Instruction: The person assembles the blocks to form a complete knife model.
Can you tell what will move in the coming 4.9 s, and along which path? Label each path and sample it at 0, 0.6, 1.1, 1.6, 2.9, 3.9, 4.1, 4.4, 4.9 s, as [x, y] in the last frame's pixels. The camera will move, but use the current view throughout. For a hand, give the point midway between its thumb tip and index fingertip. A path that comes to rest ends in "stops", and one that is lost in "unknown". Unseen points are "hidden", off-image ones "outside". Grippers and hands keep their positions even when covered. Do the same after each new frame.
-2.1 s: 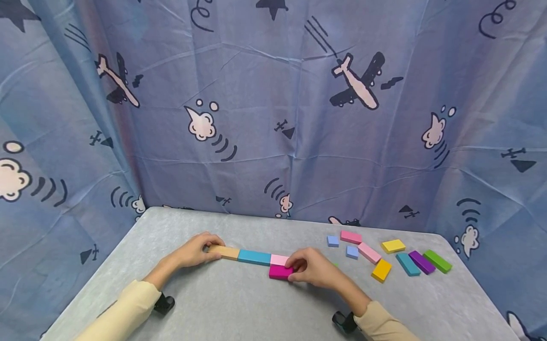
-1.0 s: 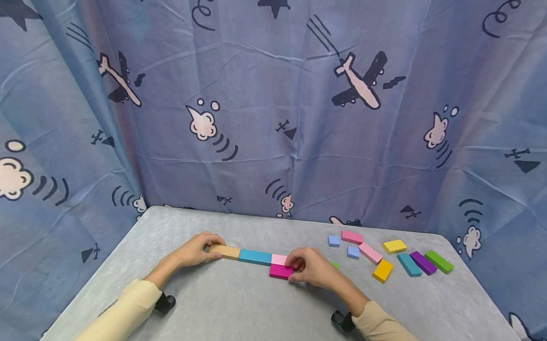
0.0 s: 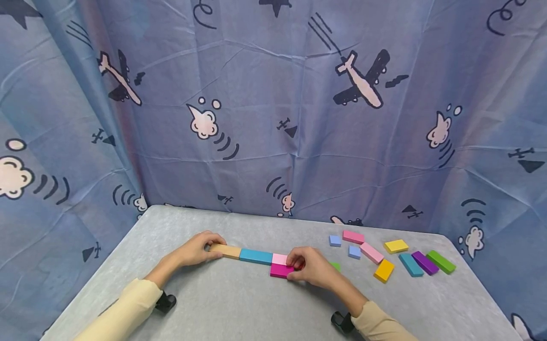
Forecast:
golden yellow block: [385, 270] [385, 270] [385, 270] [385, 270] [384, 271] [342, 259] [335, 257] [321, 256] [298, 259]
right hand: [296, 271] [315, 263] [380, 258] [390, 265] [386, 269] [345, 260] [336, 257] [323, 256] [302, 259]

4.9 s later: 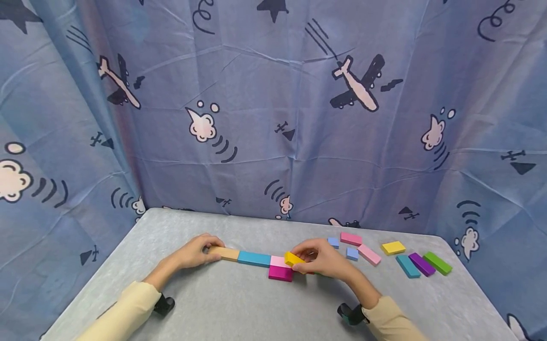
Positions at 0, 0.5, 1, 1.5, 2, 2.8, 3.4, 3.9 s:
golden yellow block: [296, 260] [277, 262] [260, 264] [256, 266] stops
right hand: [300, 261] [281, 261] [265, 263] [261, 266] [261, 267] [262, 267] [262, 266] [279, 255]

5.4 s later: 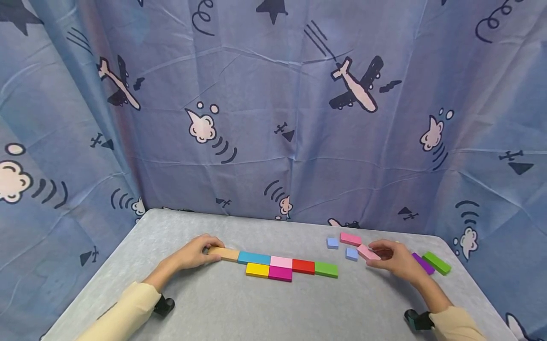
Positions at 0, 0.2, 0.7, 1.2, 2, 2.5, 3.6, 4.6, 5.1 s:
light pink block: [369, 254] [369, 254] [369, 255] [372, 258] [331, 273] [305, 274] [268, 276] [256, 280] [255, 280]
right hand: [375, 254] [375, 256] [377, 256] [380, 258] [340, 273] [315, 274] [277, 276] [267, 279] [266, 280]

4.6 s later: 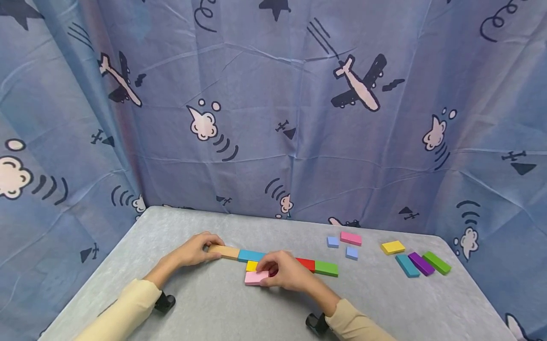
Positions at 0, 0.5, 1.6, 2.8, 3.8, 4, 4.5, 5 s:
rose pink block: [350, 238] [350, 238] [350, 238] [351, 238] [353, 236] [351, 237] [338, 253] [320, 268]
right hand: [267, 277] [266, 278] [284, 266] [360, 235] [361, 236] [359, 238] [347, 253] [328, 268]

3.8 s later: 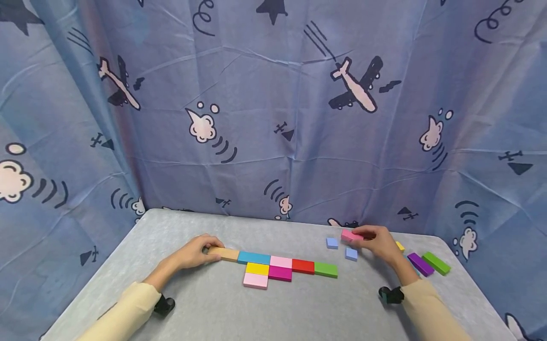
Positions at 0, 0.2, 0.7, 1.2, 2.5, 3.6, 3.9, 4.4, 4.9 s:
rose pink block: [352, 237] [350, 238] [337, 253] [319, 269] [279, 283] stops
right hand: [360, 237] [358, 239] [346, 253] [327, 269] [287, 283] [290, 284] [294, 283] [294, 283] [304, 277]

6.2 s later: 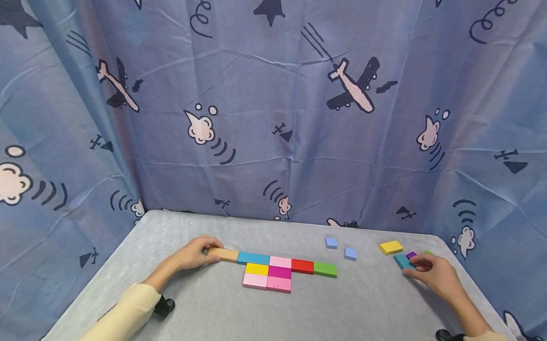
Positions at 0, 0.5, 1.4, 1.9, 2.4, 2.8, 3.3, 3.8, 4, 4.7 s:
teal block: [404, 263] [404, 263] [386, 263] [352, 274] [318, 281] [293, 286] [269, 292] [257, 291] stops
right hand: [415, 265] [414, 267] [395, 264] [362, 273] [328, 281] [303, 288] [280, 292] [268, 293] stops

